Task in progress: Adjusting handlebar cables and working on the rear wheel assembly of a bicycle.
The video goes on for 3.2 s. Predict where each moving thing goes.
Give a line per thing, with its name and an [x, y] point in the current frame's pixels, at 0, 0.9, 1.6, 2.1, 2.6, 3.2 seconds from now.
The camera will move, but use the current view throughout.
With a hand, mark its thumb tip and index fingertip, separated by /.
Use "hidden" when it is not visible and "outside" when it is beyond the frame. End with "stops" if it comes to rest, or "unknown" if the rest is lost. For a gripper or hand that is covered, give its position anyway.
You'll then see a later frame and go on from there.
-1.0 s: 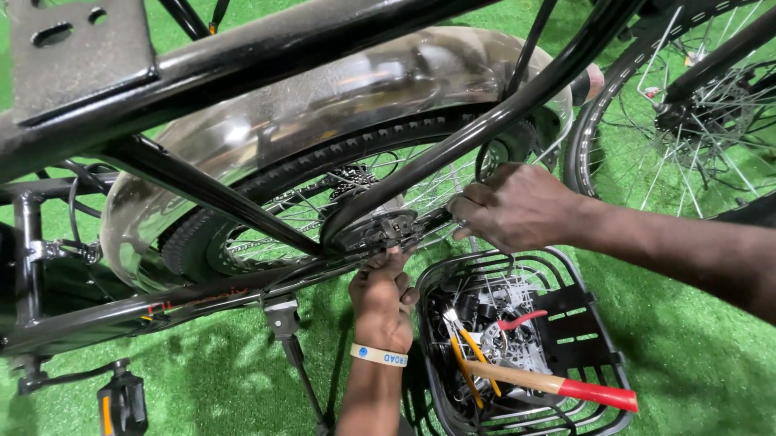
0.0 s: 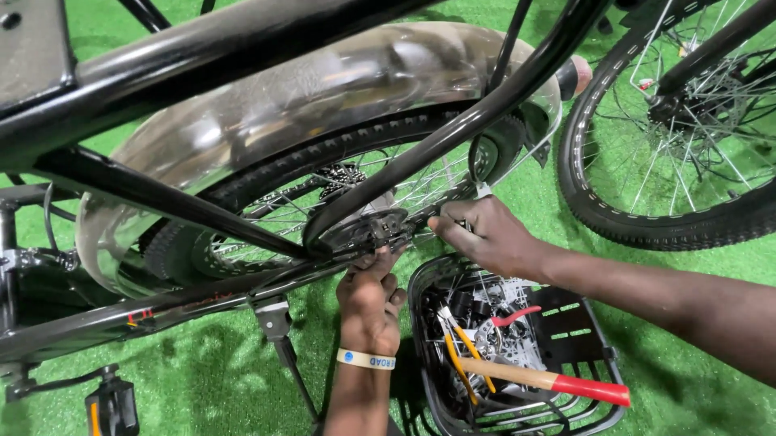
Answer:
small metal hex key tool: [456, 225] [427, 234] [454, 223] [454, 223] [458, 223] [488, 308]
left hand: [387, 248]/[374, 264] [391, 247]/[375, 264] [389, 244]/[376, 264] [391, 244]/[378, 261] [387, 244]/[381, 266] [397, 272]/[394, 279]
right hand: [445, 232]/[465, 249] [436, 229]/[435, 232] [438, 223]/[447, 214] [438, 221]/[440, 227] [437, 217]/[440, 221] [485, 323]/[482, 292]

